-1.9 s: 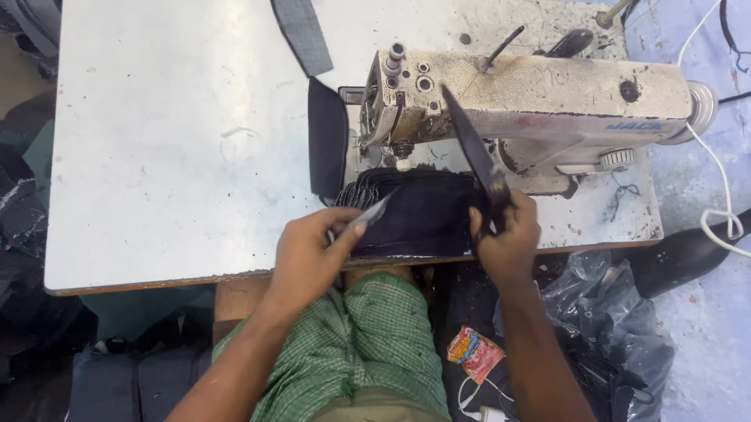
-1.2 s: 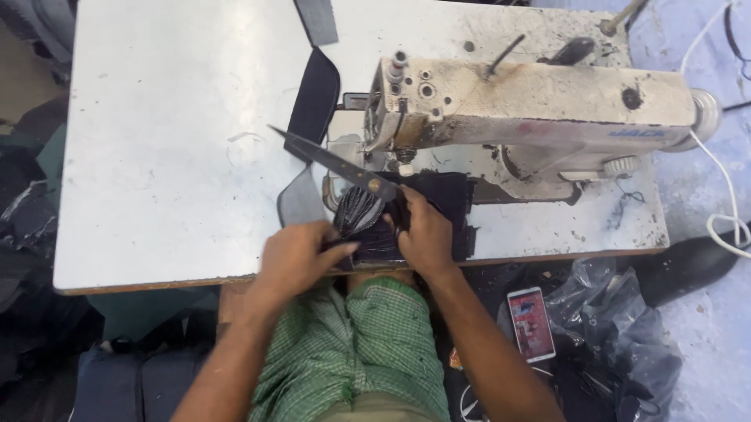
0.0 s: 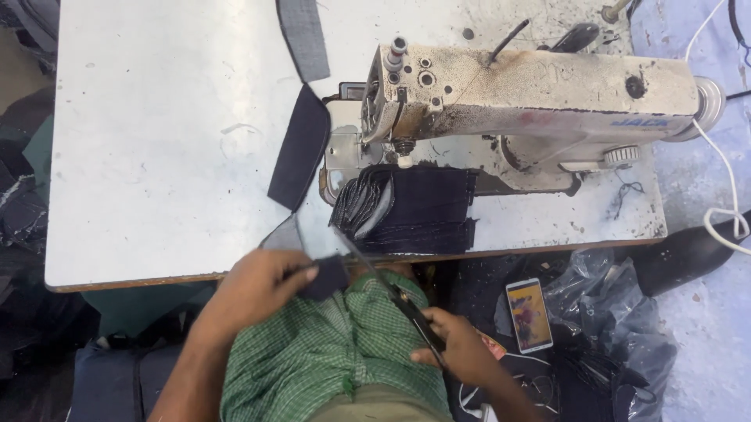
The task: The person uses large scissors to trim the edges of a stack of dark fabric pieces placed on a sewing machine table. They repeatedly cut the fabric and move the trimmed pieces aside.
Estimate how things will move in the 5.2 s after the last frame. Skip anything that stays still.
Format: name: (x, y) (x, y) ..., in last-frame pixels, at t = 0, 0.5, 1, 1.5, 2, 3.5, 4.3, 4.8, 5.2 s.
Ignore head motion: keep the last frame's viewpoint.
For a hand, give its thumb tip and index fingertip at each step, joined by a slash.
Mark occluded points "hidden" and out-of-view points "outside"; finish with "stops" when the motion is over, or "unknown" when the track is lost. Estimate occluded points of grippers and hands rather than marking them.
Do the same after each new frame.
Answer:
large black tailor's scissors: (401, 302) (474, 238) (480, 158) (374, 174) (418, 274) (509, 154) (355, 169) (362, 171) (405, 299)
chain of stitched denim pieces: (299, 147) (305, 131) (301, 108) (281, 130) (296, 138) (329, 116) (307, 97) (286, 150) (289, 143)
left hand: (316, 272)/(311, 273) (312, 314)/(315, 304) (374, 207)/(354, 223) (328, 245)/(313, 227) (326, 245)/(325, 245) (399, 224)/(400, 218) (352, 195)/(332, 210) (308, 249)/(306, 245) (311, 248)/(310, 247)
right hand: (411, 359)/(411, 326) (433, 299)/(454, 263) (466, 182)/(501, 168) (383, 206)/(403, 180) (424, 336)/(417, 296) (474, 186)/(513, 168) (369, 203)/(386, 171) (371, 214)/(388, 177) (426, 367)/(414, 320)

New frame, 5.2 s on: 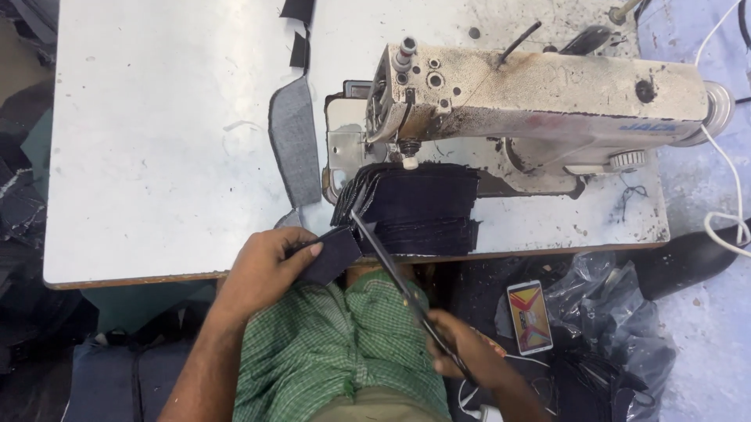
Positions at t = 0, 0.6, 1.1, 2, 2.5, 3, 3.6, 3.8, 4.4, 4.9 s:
large black tailor's scissors: (410, 300) (401, 283) (484, 241) (363, 181) (360, 168) (421, 314) (411, 303) (403, 287) (535, 183) (434, 187)
chain of stitched denim pieces: (295, 143) (298, 139) (283, 175) (314, 114) (288, 140) (297, 128) (294, 124) (289, 129) (285, 109) (296, 139)
left hand: (317, 250)/(315, 248) (316, 286)/(316, 280) (310, 301)/(304, 298) (359, 210)/(343, 228) (313, 263)/(309, 260) (313, 260)/(313, 260) (302, 279)/(304, 273) (332, 319)/(332, 313) (374, 245)/(359, 257) (356, 208)/(339, 232)
right hand: (430, 370)/(417, 321) (398, 342)/(404, 298) (439, 295)/(464, 262) (379, 207)/(398, 173) (367, 210)/(391, 173) (442, 377)/(431, 337) (422, 358)/(417, 322) (399, 345)/(403, 294) (482, 209)/(527, 193) (424, 210)/(457, 194)

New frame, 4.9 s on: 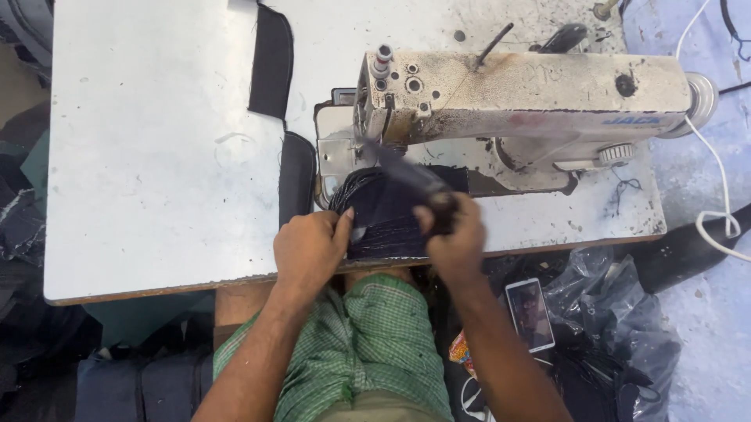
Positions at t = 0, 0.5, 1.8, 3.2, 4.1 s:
large black tailor's scissors: (428, 188) (352, 173) (375, 313) (261, 202) (261, 202)
stack of dark denim pieces: (397, 216) (397, 216) (397, 216) (403, 209) (392, 282)
chain of stitched denim pieces: (291, 147) (258, 148) (246, 143) (262, 149) (262, 149)
left hand: (351, 211)/(336, 236) (306, 256)/(294, 259) (295, 315)/(293, 309) outside (387, 283)/(393, 272)
right hand: (419, 211)/(452, 194) (361, 211)/(382, 182) (395, 367)/(389, 327) (412, 225)/(410, 159) (402, 272)/(393, 255)

